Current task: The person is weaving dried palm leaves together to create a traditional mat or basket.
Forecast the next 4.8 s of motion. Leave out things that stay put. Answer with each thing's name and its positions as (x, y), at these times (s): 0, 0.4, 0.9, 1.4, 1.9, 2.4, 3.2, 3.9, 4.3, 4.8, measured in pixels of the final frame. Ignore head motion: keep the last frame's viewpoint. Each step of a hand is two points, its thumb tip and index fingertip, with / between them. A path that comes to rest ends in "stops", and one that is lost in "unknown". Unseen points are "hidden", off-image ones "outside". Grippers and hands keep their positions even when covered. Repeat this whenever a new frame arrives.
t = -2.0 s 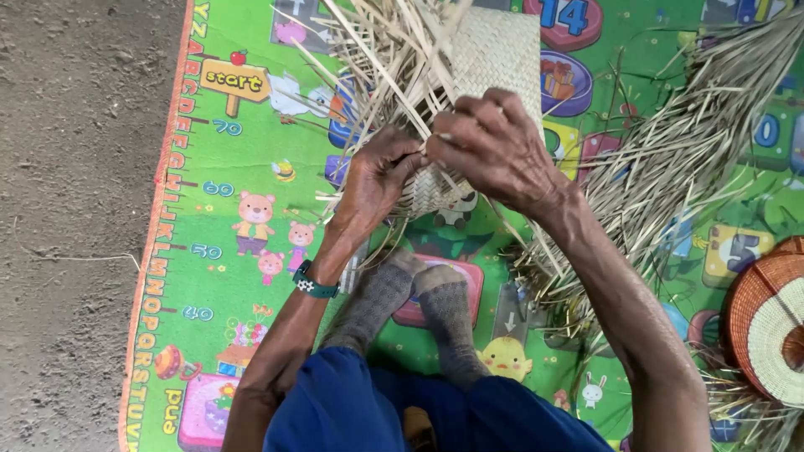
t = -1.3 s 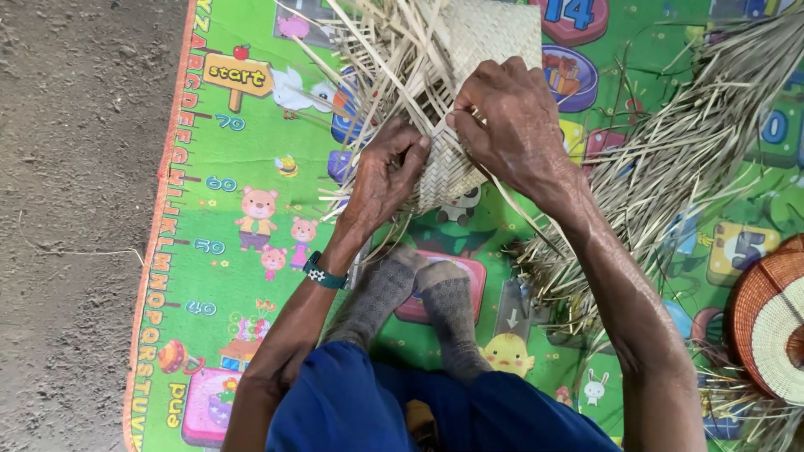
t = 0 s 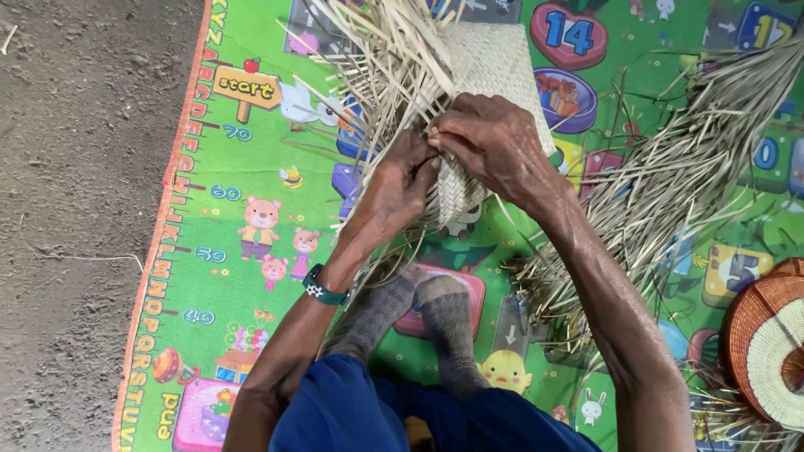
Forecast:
partly woven palm-leaf basket: (457, 103) (453, 101) (455, 101) (454, 109) (459, 113) (462, 118) (458, 131) stops
left hand: (434, 161)/(444, 162) (417, 147)/(432, 161) (426, 148)/(431, 156) (431, 154)/(428, 170) (409, 179)/(434, 175) (440, 163)/(432, 184) (419, 152)/(421, 174) (423, 152)/(413, 174) (431, 159)/(429, 177) (424, 166)/(427, 173)
right hand: (434, 141)/(440, 141) (448, 158)/(440, 158) (452, 144)/(433, 134) (445, 147)/(438, 150) (452, 129)/(445, 135) (440, 146)/(433, 152) (443, 168)/(443, 170) (461, 175)/(454, 152) (451, 165)/(451, 154) (442, 166)/(443, 164)

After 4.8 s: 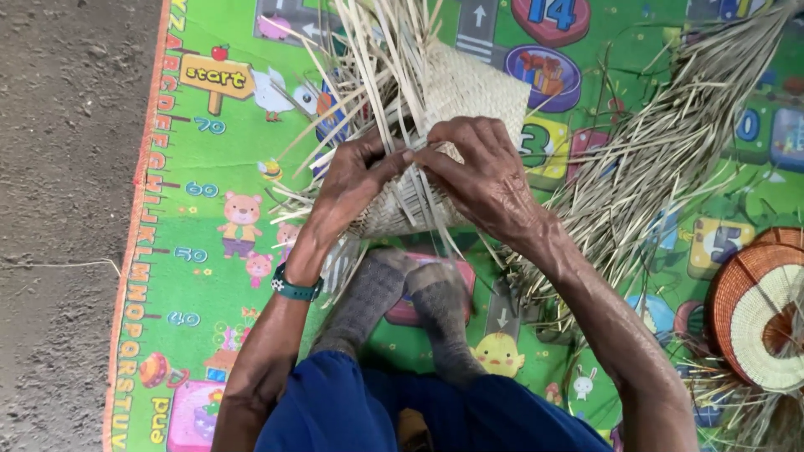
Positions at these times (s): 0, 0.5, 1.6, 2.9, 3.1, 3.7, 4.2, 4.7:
partly woven palm-leaf basket: (435, 126) (435, 137) (432, 139) (433, 133) (444, 129) (440, 99) stops
left hand: (404, 161)/(407, 168) (415, 166)/(423, 173) (417, 162)/(423, 166) (405, 150)/(404, 179) (426, 138)/(425, 153) (415, 145)/(410, 132) (410, 153)/(404, 148) (414, 153)/(415, 138)
right hand: (421, 161)/(421, 159) (417, 151)/(413, 146) (418, 151)/(417, 153) (428, 192)/(415, 184) (439, 191)/(428, 180) (438, 173)/(430, 163) (421, 147)/(404, 130) (417, 148)/(401, 130)

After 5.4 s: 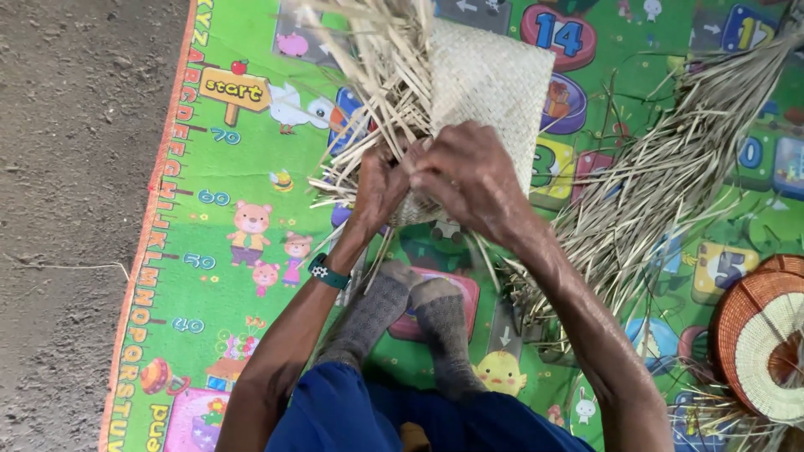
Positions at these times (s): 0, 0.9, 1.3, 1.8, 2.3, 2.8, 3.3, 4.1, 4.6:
left hand: (429, 145)/(425, 160) (419, 159)/(418, 150) (403, 176)/(396, 187) (409, 189)/(408, 172) (412, 166)/(410, 166) (403, 156)/(404, 162) (415, 164)/(425, 159) (419, 156)/(424, 158) (414, 150)/(409, 164)
right hand: (412, 174)/(416, 175) (416, 161)/(413, 145) (425, 154)/(420, 139) (434, 143)/(430, 132) (407, 154)/(401, 141) (415, 152)/(411, 150) (427, 142)/(411, 140) (440, 136)/(454, 149) (431, 118)/(429, 115)

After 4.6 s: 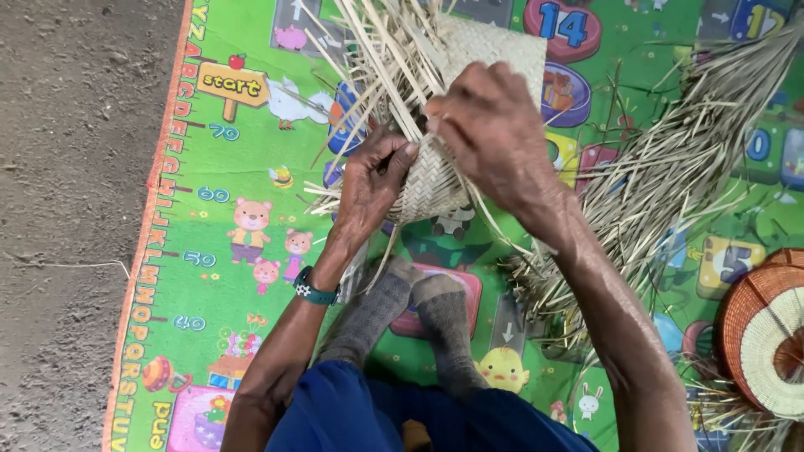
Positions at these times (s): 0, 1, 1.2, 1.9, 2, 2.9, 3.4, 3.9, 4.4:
partly woven palm-leaf basket: (452, 105) (450, 109) (448, 112) (448, 127) (447, 127) (448, 120) (448, 131) (449, 125) (453, 126)
left hand: (415, 150)/(411, 164) (417, 158)/(424, 164) (413, 153)/(425, 156) (414, 165)/(418, 171) (413, 169)/(420, 177) (422, 161)/(424, 173) (420, 163)/(413, 169) (421, 166)/(417, 163) (424, 163)/(431, 173)
right hand: (433, 117)/(431, 114) (425, 141)/(418, 140) (429, 153)/(420, 155) (443, 161)/(435, 149) (432, 163)/(430, 161) (435, 148)/(427, 141) (437, 168)/(428, 138) (440, 135)/(433, 137) (438, 149)/(428, 148)

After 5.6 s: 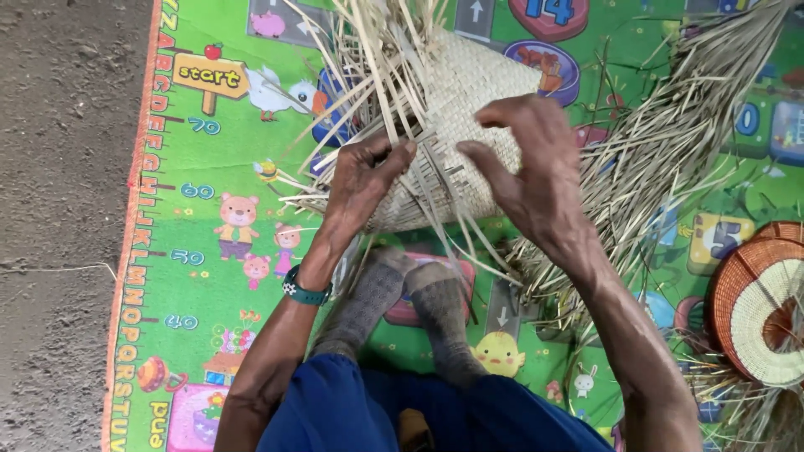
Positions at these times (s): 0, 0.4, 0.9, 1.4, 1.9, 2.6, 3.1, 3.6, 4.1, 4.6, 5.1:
partly woven palm-leaf basket: (437, 123) (435, 124) (445, 125) (443, 140) (431, 128) (432, 135) (433, 130) (432, 130) (505, 76) (474, 96) (460, 94)
left hand: (407, 149)/(409, 163) (411, 158)/(418, 159) (418, 159)/(426, 164) (414, 170)/(416, 172) (394, 151)/(397, 164) (404, 164)/(404, 165) (404, 161)/(405, 127) (402, 146)/(402, 174) (492, 55)/(460, 100) (432, 143)/(421, 165) (424, 139)/(411, 140)
right hand: (461, 143)/(475, 118) (435, 162)/(440, 145) (430, 169)/(426, 162) (407, 73)/(403, 28) (426, 159)/(420, 136) (397, 109)/(405, 103) (411, 149)/(399, 120) (429, 194)/(417, 181) (485, 178)/(475, 147) (480, 203)/(457, 189) (436, 147)/(425, 136)

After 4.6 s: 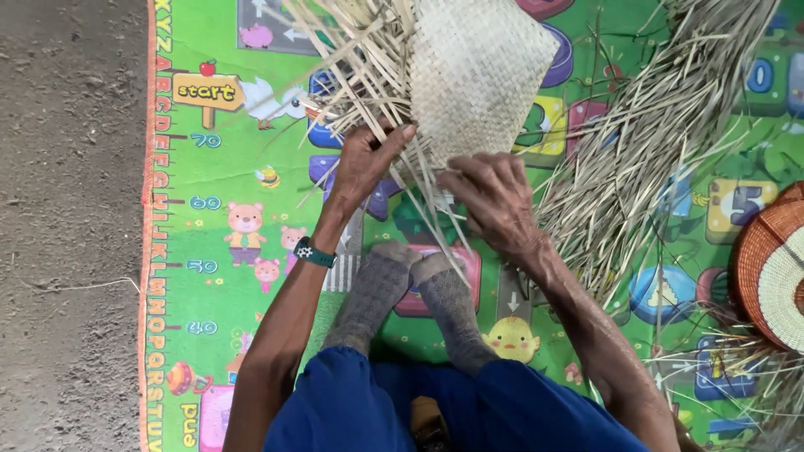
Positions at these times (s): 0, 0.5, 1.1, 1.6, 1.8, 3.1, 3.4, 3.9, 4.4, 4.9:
partly woven palm-leaf basket: (445, 78) (432, 77) (434, 72) (427, 68) (421, 66) (425, 74) (424, 72) (419, 66) (422, 77) (426, 80)
left hand: (409, 131)/(402, 154) (402, 127)/(391, 130) (411, 128)/(389, 122) (401, 117)/(397, 118) (383, 111)/(390, 156) (385, 139)/(390, 139) (386, 143)/(393, 135) (393, 151)/(401, 148) (375, 158)/(388, 148) (378, 156)/(385, 156)
right hand: (461, 186)/(438, 174) (412, 135)/(400, 125) (421, 124)/(428, 120) (375, 208)/(385, 200) (413, 111)/(400, 102) (407, 140)/(399, 136) (396, 143)/(388, 135) (381, 139)/(379, 137) (382, 127)/(356, 125) (401, 129)/(354, 127)

